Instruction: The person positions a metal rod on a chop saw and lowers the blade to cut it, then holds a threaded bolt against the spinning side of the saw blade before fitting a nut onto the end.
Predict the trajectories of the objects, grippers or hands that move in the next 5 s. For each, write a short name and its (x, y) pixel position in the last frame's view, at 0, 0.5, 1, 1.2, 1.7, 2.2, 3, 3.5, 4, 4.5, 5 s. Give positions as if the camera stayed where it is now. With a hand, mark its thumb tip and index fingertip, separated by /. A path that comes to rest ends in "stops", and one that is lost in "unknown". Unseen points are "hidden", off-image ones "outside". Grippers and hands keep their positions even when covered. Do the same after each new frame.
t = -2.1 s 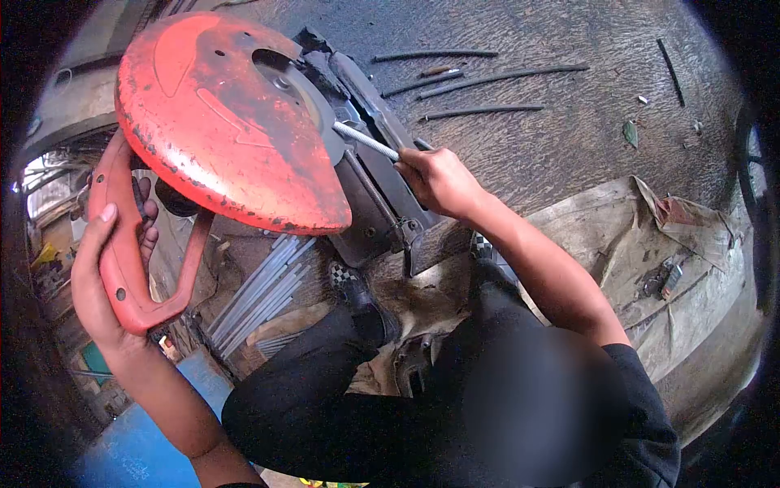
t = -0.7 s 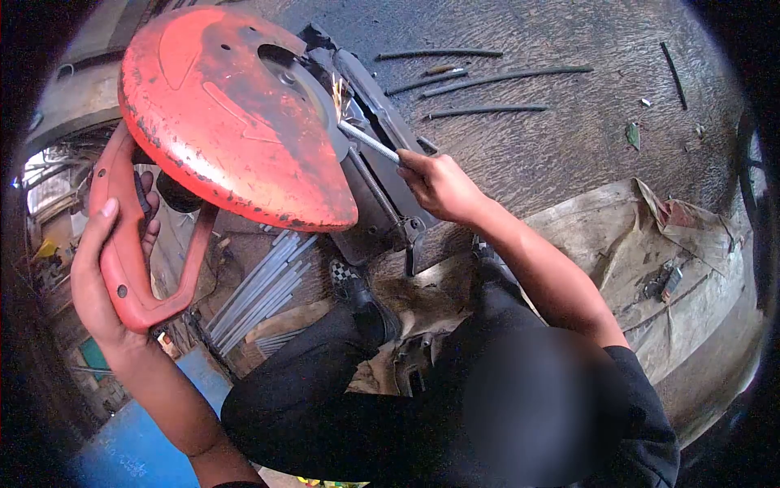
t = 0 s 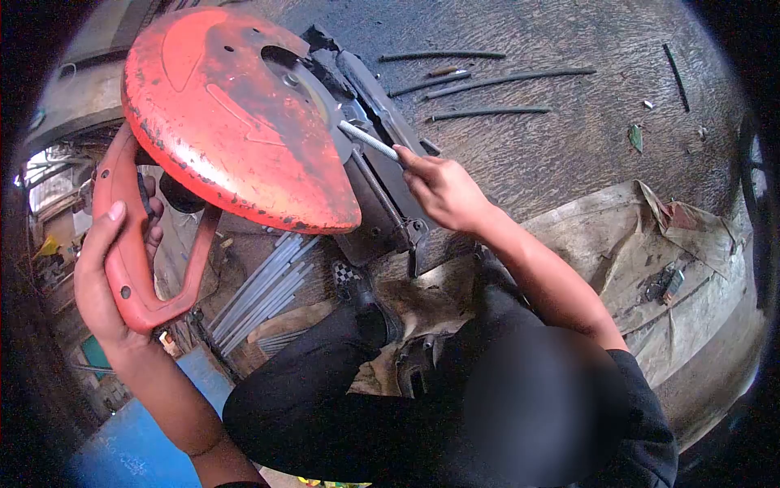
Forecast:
threaded metal rod: (424, 173) (428, 183) (425, 176) (425, 176) (427, 176) (427, 186) (425, 176) (430, 178) (426, 180) (449, 135) (452, 56)
right hand: (411, 177)/(400, 149) (405, 170)/(396, 178) (404, 173)/(410, 172) (406, 176)/(407, 169) (409, 168)/(399, 154) (396, 171)/(400, 185) (405, 173)/(402, 156) (410, 162)/(403, 176) (404, 172)/(410, 172) (417, 135)/(418, 126) (403, 86)/(399, 79)

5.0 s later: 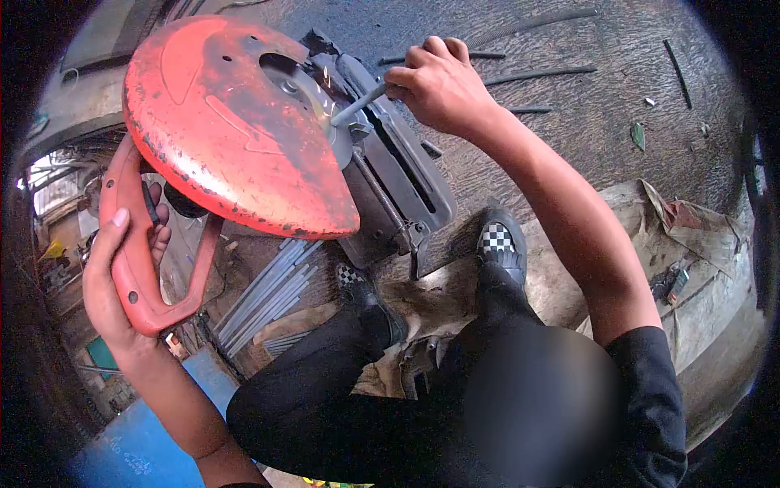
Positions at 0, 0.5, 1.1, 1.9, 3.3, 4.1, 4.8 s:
red chop saw head with handle: (228, 146) (229, 146) (229, 145) (227, 145) (226, 152) (97, 246) (97, 246)
threaded metal rod: (448, 59) (454, 58) (451, 66) (454, 59) (459, 61) outside outside

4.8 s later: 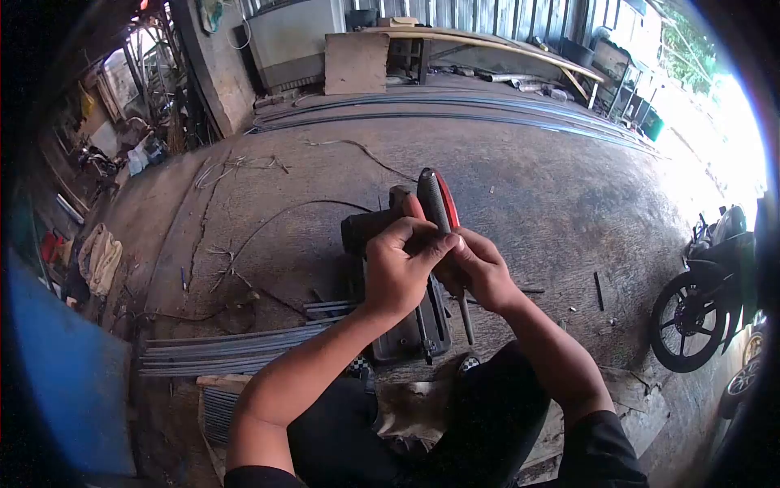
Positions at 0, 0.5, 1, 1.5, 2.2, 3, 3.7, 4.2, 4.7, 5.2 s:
red chop saw head with handle: (414, 204) (440, 226) (431, 234) (428, 235) (429, 235) (421, 235) stops
threaded metal rod: (456, 254) (511, 264) (491, 281) (491, 281) (476, 311) (389, 315) (465, 224) (476, 204) (458, 215) (458, 213)
small hex nut: (404, 340) (404, 340) (404, 340) (404, 340) (404, 340) (361, 299) (304, 238) (314, 222) (319, 242) (316, 249)
left hand: (450, 238)/(442, 234) (439, 208)/(427, 204) (433, 215)/(417, 206) (432, 212)/(414, 204) (426, 211)/(419, 211) (405, 349)/(411, 344) (305, 239)/(307, 236) (314, 234)/(301, 215) (329, 262)/(310, 234) (323, 262)/(311, 240)
right hand: (457, 234)/(448, 261) (499, 254)/(498, 266) (472, 275)/(475, 280) (470, 277)/(474, 279) (462, 312)/(464, 312) (373, 308)/(384, 317) (478, 207)/(478, 205) (566, 198)/(554, 194) (556, 197)/(543, 192) (540, 203)/(540, 187)

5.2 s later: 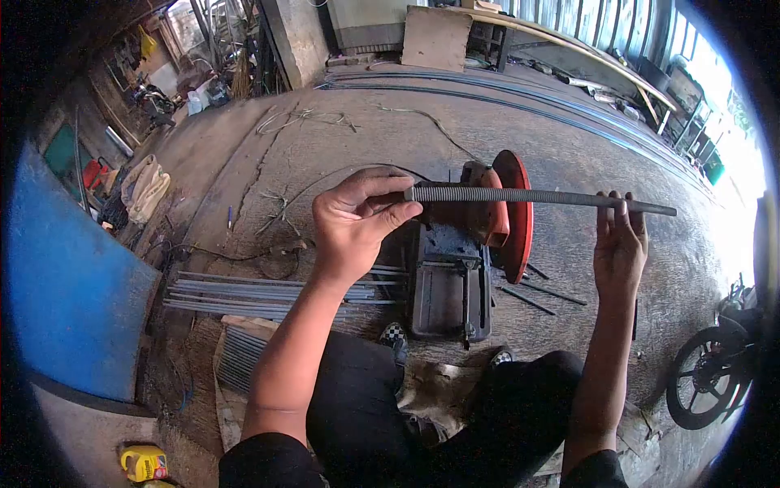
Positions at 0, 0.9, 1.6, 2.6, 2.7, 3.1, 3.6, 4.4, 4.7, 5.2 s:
threaded metal rod: (545, 198) (540, 205) (540, 207) (544, 210) (539, 204) (539, 208) (545, 203) (556, 206) (566, 211) (567, 204)
small hex nut: (409, 195) (424, 211) (423, 219) (429, 220) (421, 215) (428, 212) (431, 212) (421, 216) (410, 228) (416, 215)
left hand: (416, 210)/(410, 184) (426, 227)/(392, 148) (424, 233)/(392, 155) (431, 237)/(403, 162) (425, 230)/(397, 159) (429, 229)/(406, 162) (435, 227)/(417, 170) (417, 199)/(419, 224) (416, 212)/(401, 240) (406, 209)/(415, 214)
right hand: (625, 206)/(625, 192) (603, 206)/(599, 189) (601, 200)/(595, 193) (604, 199)/(594, 192) (604, 200)/(592, 195) (595, 206)/(584, 201) (615, 206)/(600, 196) (633, 199)/(619, 179) (648, 205)/(637, 174) (633, 209)/(634, 188)

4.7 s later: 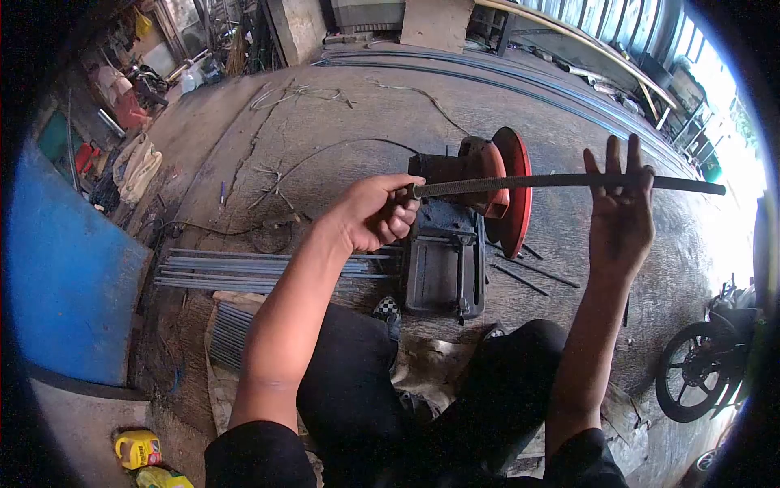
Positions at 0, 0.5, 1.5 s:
left hand: (419, 175)/(403, 202) (410, 171)/(418, 177) (408, 168)/(420, 176)
right hand: (650, 179)/(640, 150) (636, 182)/(636, 164) (652, 189)/(655, 168)

